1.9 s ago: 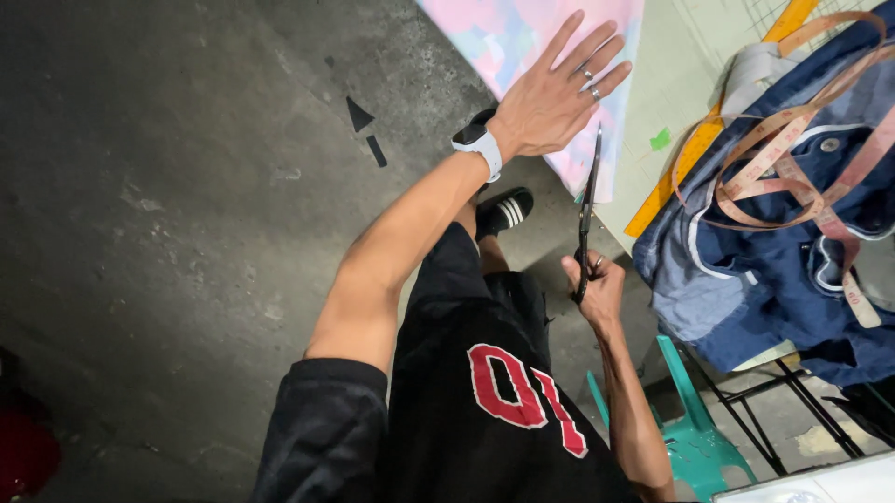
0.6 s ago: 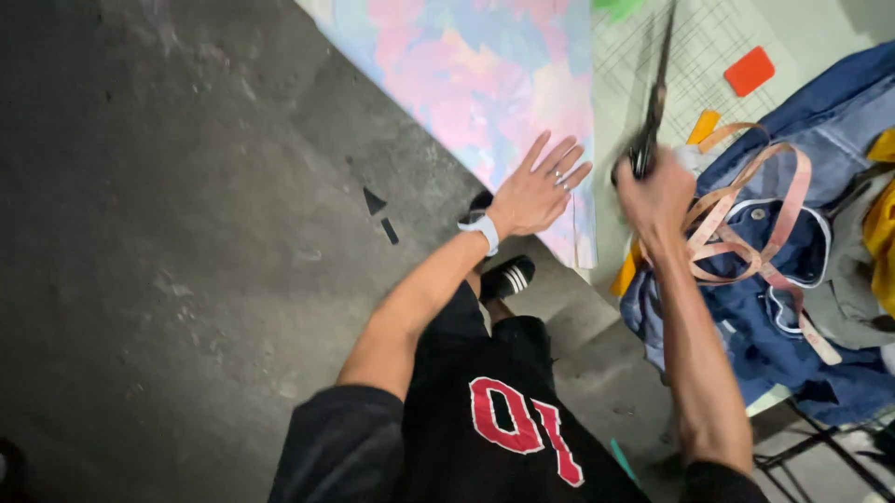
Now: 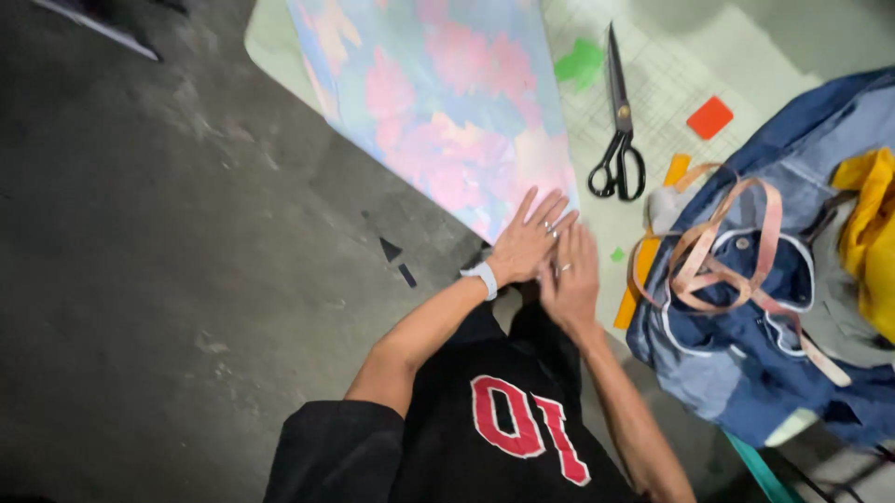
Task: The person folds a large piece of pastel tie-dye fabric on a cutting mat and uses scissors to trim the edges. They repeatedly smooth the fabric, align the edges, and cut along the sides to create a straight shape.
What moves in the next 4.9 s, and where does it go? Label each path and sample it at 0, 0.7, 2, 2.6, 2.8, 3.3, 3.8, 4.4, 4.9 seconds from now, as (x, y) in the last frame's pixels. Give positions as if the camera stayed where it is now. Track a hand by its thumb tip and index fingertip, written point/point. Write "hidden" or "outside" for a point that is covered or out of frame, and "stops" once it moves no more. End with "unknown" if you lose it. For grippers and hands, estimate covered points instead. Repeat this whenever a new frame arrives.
black tailor's scissors: (622, 115) (622, 115) (622, 115) (622, 115) (622, 115) (622, 115) (622, 122) (578, 321) (597, 339)
pastel tie-dye fabric: (441, 91) (439, 46) (441, 28) (432, 29) (436, 35) (438, 71) (465, 139) (486, 160) (490, 169)
left hand: (561, 243)/(578, 213) (542, 104)/(554, 80) (545, 81)/(544, 72) (554, 70)/(559, 47) (550, 63)/(558, 59) (560, 127)/(558, 69) (559, 130)/(557, 78) (555, 132)/(547, 96) unknown
right hand: (544, 258)/(568, 228) (514, 263)/(561, 223) (517, 247)/(566, 208) (516, 248)/(564, 209) (518, 247)/(563, 210) (520, 255)/(561, 216) (604, 181)/(630, 167) (578, 369)/(605, 376) (595, 384)/(629, 393)

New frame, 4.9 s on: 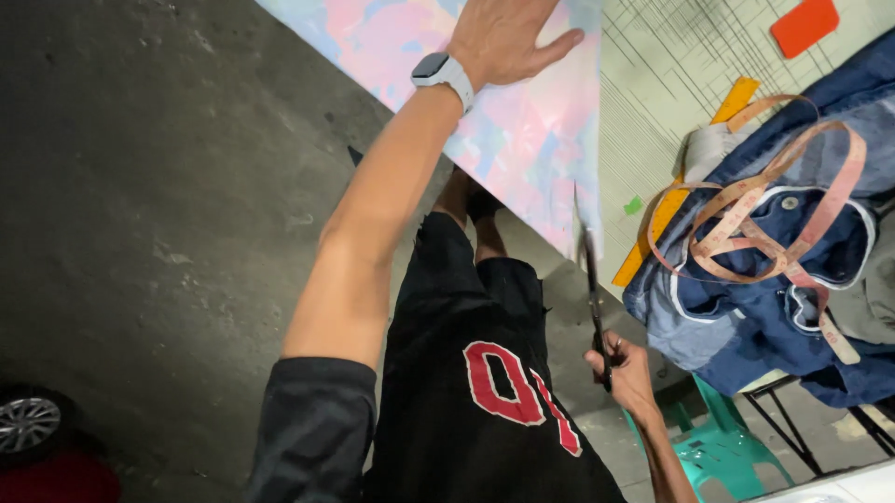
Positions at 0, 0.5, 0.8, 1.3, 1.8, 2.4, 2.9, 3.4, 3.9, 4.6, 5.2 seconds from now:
black tailor's scissors: (594, 302) (583, 253) (578, 240) (577, 235) (575, 217) (574, 191) (574, 181) (576, 163) (573, 135) (709, 22) (707, 24)
pastel tie-dye fabric: (486, 82) (491, 94) (497, 94) (496, 89) (488, 81) (477, 70) (462, 57) (450, 38) (441, 19) outside outside
right hand: (586, 351)/(621, 360) (569, 297)/(604, 308) (562, 285)/(581, 295) (564, 279)/(576, 291) (559, 260)/(573, 278) (553, 239)/(582, 263) (553, 229)/(567, 247) (556, 208)/(572, 229) (550, 186)/(590, 211) (656, 98)/(686, 112) outside

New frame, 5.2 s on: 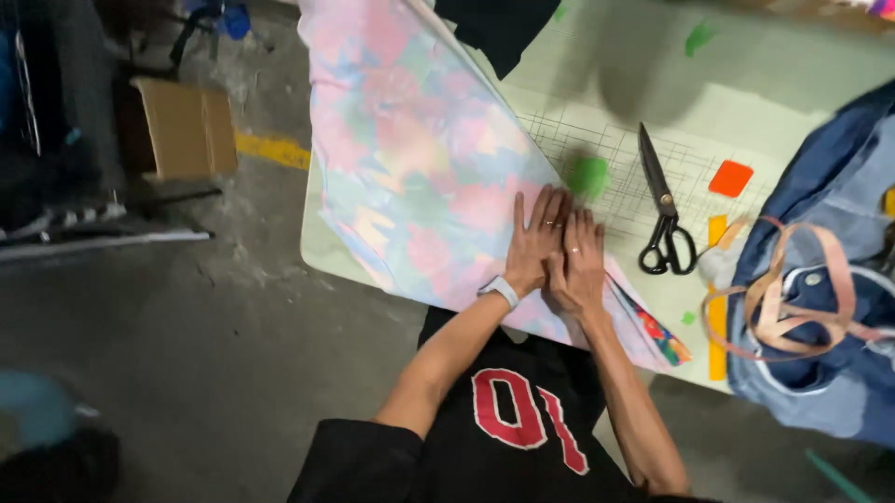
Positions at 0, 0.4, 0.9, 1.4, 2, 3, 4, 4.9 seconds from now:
black tailor's scissors: (664, 203) (664, 203) (664, 203) (664, 203) (664, 203) (664, 203) (662, 201) (648, 313)
pastel tie-dye fabric: (441, 189) (446, 174) (464, 180) (468, 174) (473, 174) (449, 162) (450, 219) (465, 235)
left hand: (567, 237)/(574, 200) (537, 232)/(553, 189) (491, 114)/(495, 105) (496, 113)/(496, 104) (502, 101)/(497, 95) (517, 128)/(521, 97) (561, 171)/(520, 109) (555, 170)/(518, 129)
right hand: (554, 253)/(572, 216) (532, 248)/(558, 203) (531, 232)/(564, 197) (537, 228)/(568, 195) (537, 227)/(567, 193) (532, 229)/(563, 196) (649, 253)/(672, 233) (662, 358)/(698, 362)

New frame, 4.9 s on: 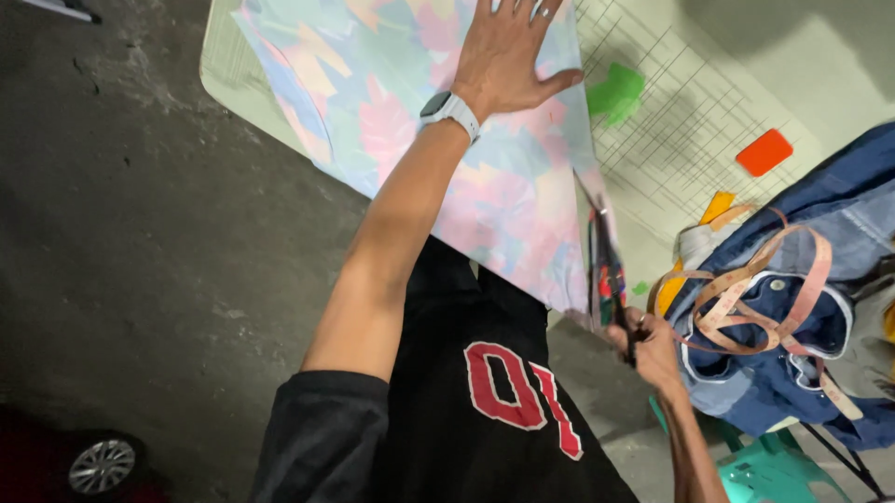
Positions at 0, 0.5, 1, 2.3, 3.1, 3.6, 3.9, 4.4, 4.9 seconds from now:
black tailor's scissors: (611, 277) (597, 251) (583, 227) (572, 189) (710, 89) stops
pastel tie-dye fabric: (441, 126) (444, 131) (448, 137) (439, 121) (431, 57) (415, 9) (411, 6) (437, 40) (438, 67)
right hand: (609, 327)/(641, 339) (591, 293)/(627, 302) (569, 268)/(612, 285) (558, 240)/(589, 259) (659, 149)/(695, 161) (503, 110)/(550, 65) (484, 107)/(552, 60) (490, 123)/(556, 77) (500, 175)/(560, 135)

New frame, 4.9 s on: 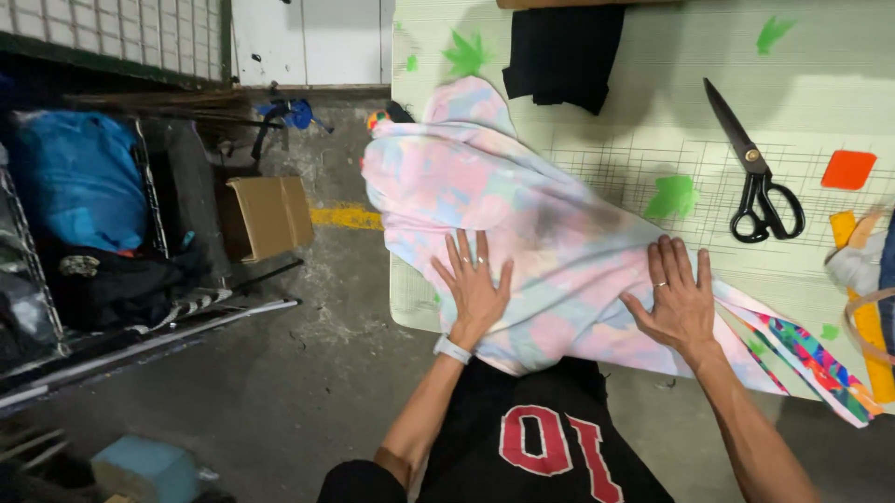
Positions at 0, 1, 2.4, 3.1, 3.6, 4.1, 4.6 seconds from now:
left hand: (512, 264)/(481, 232) (485, 186)/(478, 175) (419, 163)/(408, 162) (505, 149)/(506, 137) (524, 167)/(518, 156) (506, 148)/(502, 154) (509, 141)/(508, 140)

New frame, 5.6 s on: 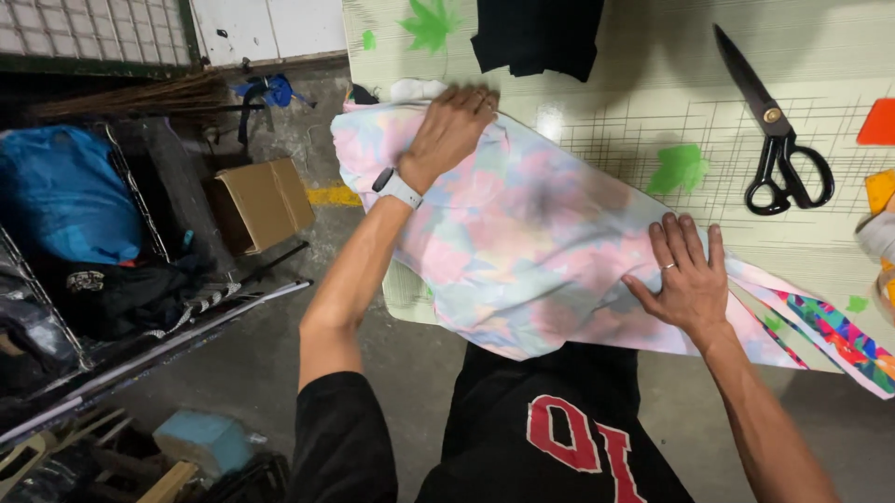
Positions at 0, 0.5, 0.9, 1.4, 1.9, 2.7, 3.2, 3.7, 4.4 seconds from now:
pastel tie-dye fabric: (529, 235) (525, 235) (530, 234) (530, 236) (534, 237) (533, 236) (534, 236) (526, 232) (528, 261)
left hand: (479, 112)/(494, 101) (480, 118)/(484, 121) (476, 121)/(492, 124) (507, 134)/(497, 122) (556, 187)/(558, 179) (562, 151)/(541, 147) (537, 133)/(533, 103) (598, 184)/(545, 146) (625, 187)/(539, 146)

